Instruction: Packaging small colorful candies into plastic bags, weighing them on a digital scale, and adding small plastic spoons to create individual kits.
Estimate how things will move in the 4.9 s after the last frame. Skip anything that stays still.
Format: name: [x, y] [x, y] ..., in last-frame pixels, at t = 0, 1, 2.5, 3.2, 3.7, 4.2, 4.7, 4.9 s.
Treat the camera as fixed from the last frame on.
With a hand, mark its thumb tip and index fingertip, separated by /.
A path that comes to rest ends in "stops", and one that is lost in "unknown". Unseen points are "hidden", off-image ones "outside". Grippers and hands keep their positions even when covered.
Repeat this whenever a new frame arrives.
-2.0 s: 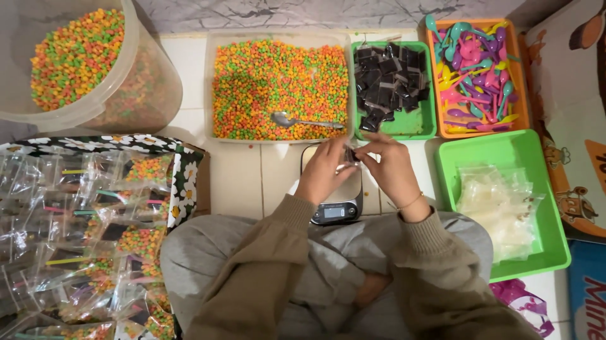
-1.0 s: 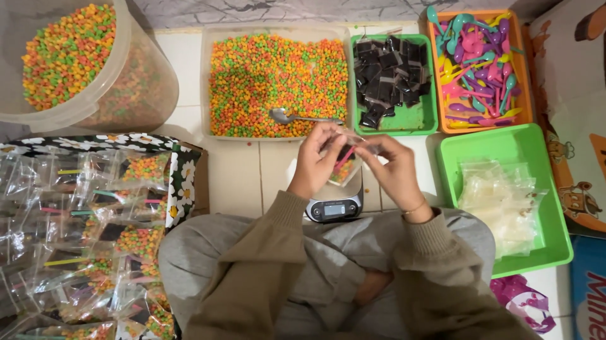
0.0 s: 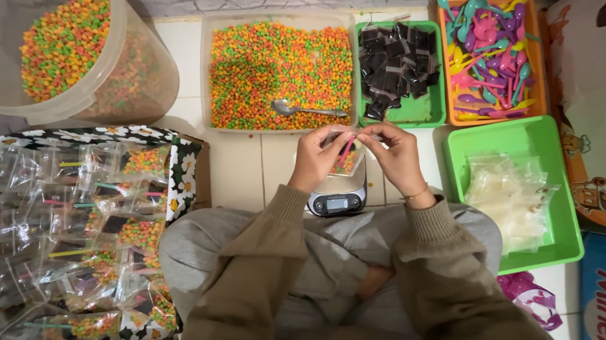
clear bag with candies, pink spoon and dark sachet: [346, 156] [342, 155] [340, 152] [363, 171] [283, 203] [163, 267] [179, 255] hidden
left hand: [352, 136]/[353, 132] [350, 136]/[350, 134] [345, 135]/[344, 133] [367, 145]/[371, 147] [260, 198]/[259, 182] [138, 256]/[140, 256] [150, 246]/[145, 245] [126, 235]/[123, 227]
right hand: [360, 138]/[363, 131] [351, 136]/[354, 131] [355, 131]/[355, 130] [387, 138]/[388, 140] [407, 135]/[405, 138] [400, 134]/[396, 136] [397, 138]/[395, 140] [388, 144]/[384, 141]

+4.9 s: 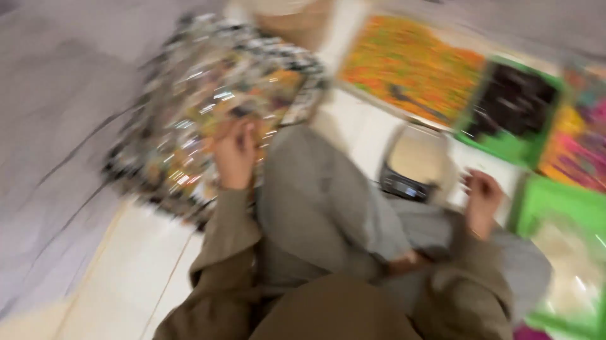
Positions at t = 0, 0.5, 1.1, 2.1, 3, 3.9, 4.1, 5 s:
small clear zip bag: hidden hidden [595, 302] outside [512, 163] [535, 134] [518, 141] [513, 138]
left hand: [250, 129]/[250, 123] [381, 139]/[379, 119] [377, 143]/[379, 119] [391, 140]/[395, 117] [504, 151]/[501, 148] [498, 148]/[507, 139] [505, 145]/[512, 139] [499, 141]/[504, 138]
right hand: [475, 176]/[472, 172] outside [583, 289]/[600, 291] outside [526, 145]/[527, 139] [499, 142]/[536, 131] [507, 141]/[522, 136] [510, 157]/[516, 157]

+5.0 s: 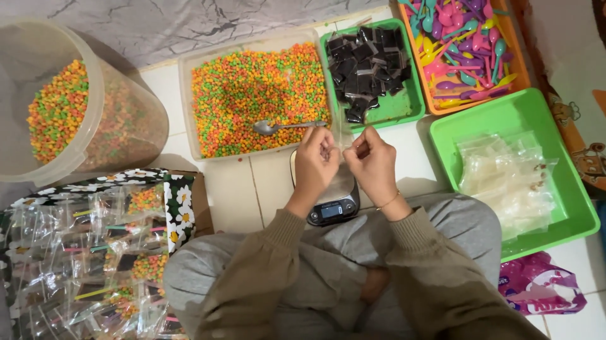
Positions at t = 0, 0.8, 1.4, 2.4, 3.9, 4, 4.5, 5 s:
small clear zip bag: [341, 137] [407, 110] [409, 109] [272, 146] [202, 111] [203, 111] [216, 113] [198, 106]
metal spoon: [284, 127] [284, 127] [284, 127] [284, 127] [276, 123] [276, 121] [243, 82] [256, 88]
left hand: [333, 148]/[332, 147] [426, 129]/[407, 91] [427, 124]/[411, 87] [285, 150]/[266, 121] [224, 127]/[188, 93] [219, 127]/[189, 96] [236, 127]/[208, 99] [211, 110]/[193, 102]
right hand: [354, 150]/[357, 149] [468, 82]/[474, 74] [467, 58]/[469, 55] [310, 122]/[304, 117] [288, 113]/[282, 115] [293, 106]/[287, 108] [264, 54]/[259, 60] [267, 80]/[266, 80]

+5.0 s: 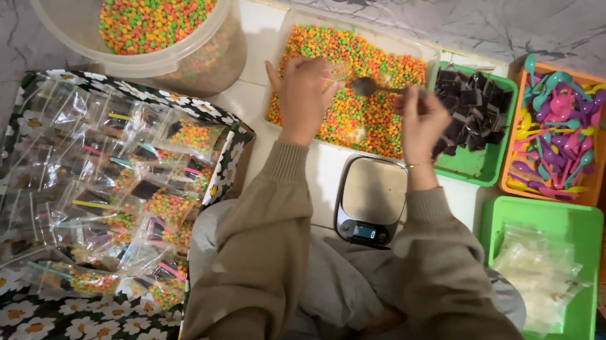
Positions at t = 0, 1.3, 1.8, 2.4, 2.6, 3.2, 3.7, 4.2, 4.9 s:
small clear zip bag: [332, 76] [326, 73] [334, 75] [333, 72] [334, 73] [326, 67] [324, 64] [330, 71] [320, 60]
metal spoon: [390, 90] [391, 58] [363, 113] [408, 81] [406, 56] [364, 114] [379, 107] [390, 54] [358, 125]
left hand: [340, 86]/[331, 70] [341, 93]/[319, 54] [357, 90]/[309, 28] [352, 93]/[326, 50] [350, 94]/[328, 55] [336, 76]/[320, 66] [340, 84]/[317, 52] [343, 90]/[322, 53] [334, 71]/[311, 57]
right hand: [410, 89]/[405, 87] [424, 61]/[416, 58] [380, 106]/[372, 111] [452, 80]/[441, 80] [461, 49]/[445, 55] [381, 110]/[374, 112] [413, 105]/[406, 102] [429, 44]/[415, 48] [379, 121]/[371, 125]

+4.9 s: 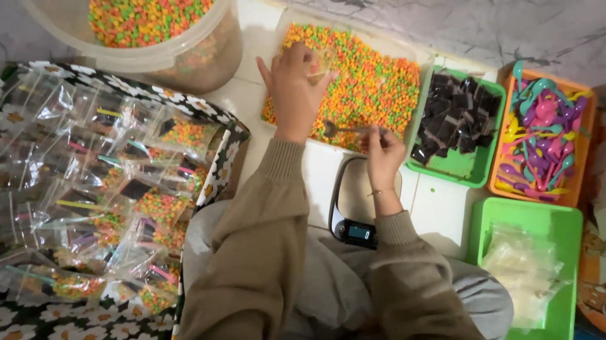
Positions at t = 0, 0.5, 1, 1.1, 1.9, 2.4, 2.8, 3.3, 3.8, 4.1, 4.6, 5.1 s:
small clear zip bag: [320, 64] [320, 67] [323, 71] [323, 72] [398, 156] [365, 194] [370, 198] [364, 202] stops
metal spoon: [351, 129] [402, 90] [391, 80] [387, 114] [360, 142] stops
left hand: [334, 75]/[312, 61] [336, 88]/[311, 57] [338, 94]/[318, 59] [340, 87]/[317, 61] [403, 176]/[398, 139] [376, 179]/[368, 123] [331, 178]/[308, 133] [327, 170]/[311, 130] stops
right hand: [374, 126]/[366, 130] [449, 87]/[437, 95] [420, 86]/[414, 81] [419, 116]/[406, 122] [389, 182]/[407, 156] [394, 213]/[395, 205] [402, 224]/[399, 205] [414, 226]/[411, 210] [419, 225]/[412, 210] [418, 225]/[411, 211] [415, 223]/[408, 210] [413, 223]/[407, 209]

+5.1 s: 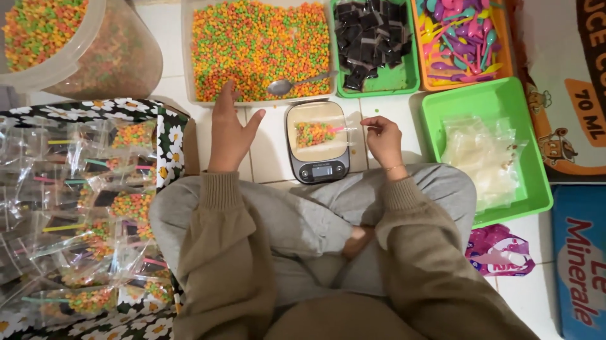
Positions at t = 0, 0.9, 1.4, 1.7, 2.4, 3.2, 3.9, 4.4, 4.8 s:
small clear zip bag: [321, 133] [321, 133] [321, 133] [321, 133] [318, 133] [337, 119] [330, 88] stops
dark brown sachet: hidden hidden hidden hidden hidden hidden [375, 49] [375, 30] [347, 56]
left hand: [263, 112]/[229, 80] [264, 112]/[231, 82] [264, 112]/[231, 83] [263, 112]/[230, 82] [265, 115]/[234, 84] [358, 132]/[347, 85] [350, 90]/[324, 49] [343, 88]/[318, 45] [346, 93]/[323, 50]
right hand: [372, 134]/[361, 124] [370, 134]/[359, 125] [360, 127]/[359, 130] [356, 125]/[356, 132] [353, 127]/[353, 127] [346, 106]/[347, 102] [366, 50]/[376, 41] [378, 30]/[379, 29] [354, 59]/[362, 52]

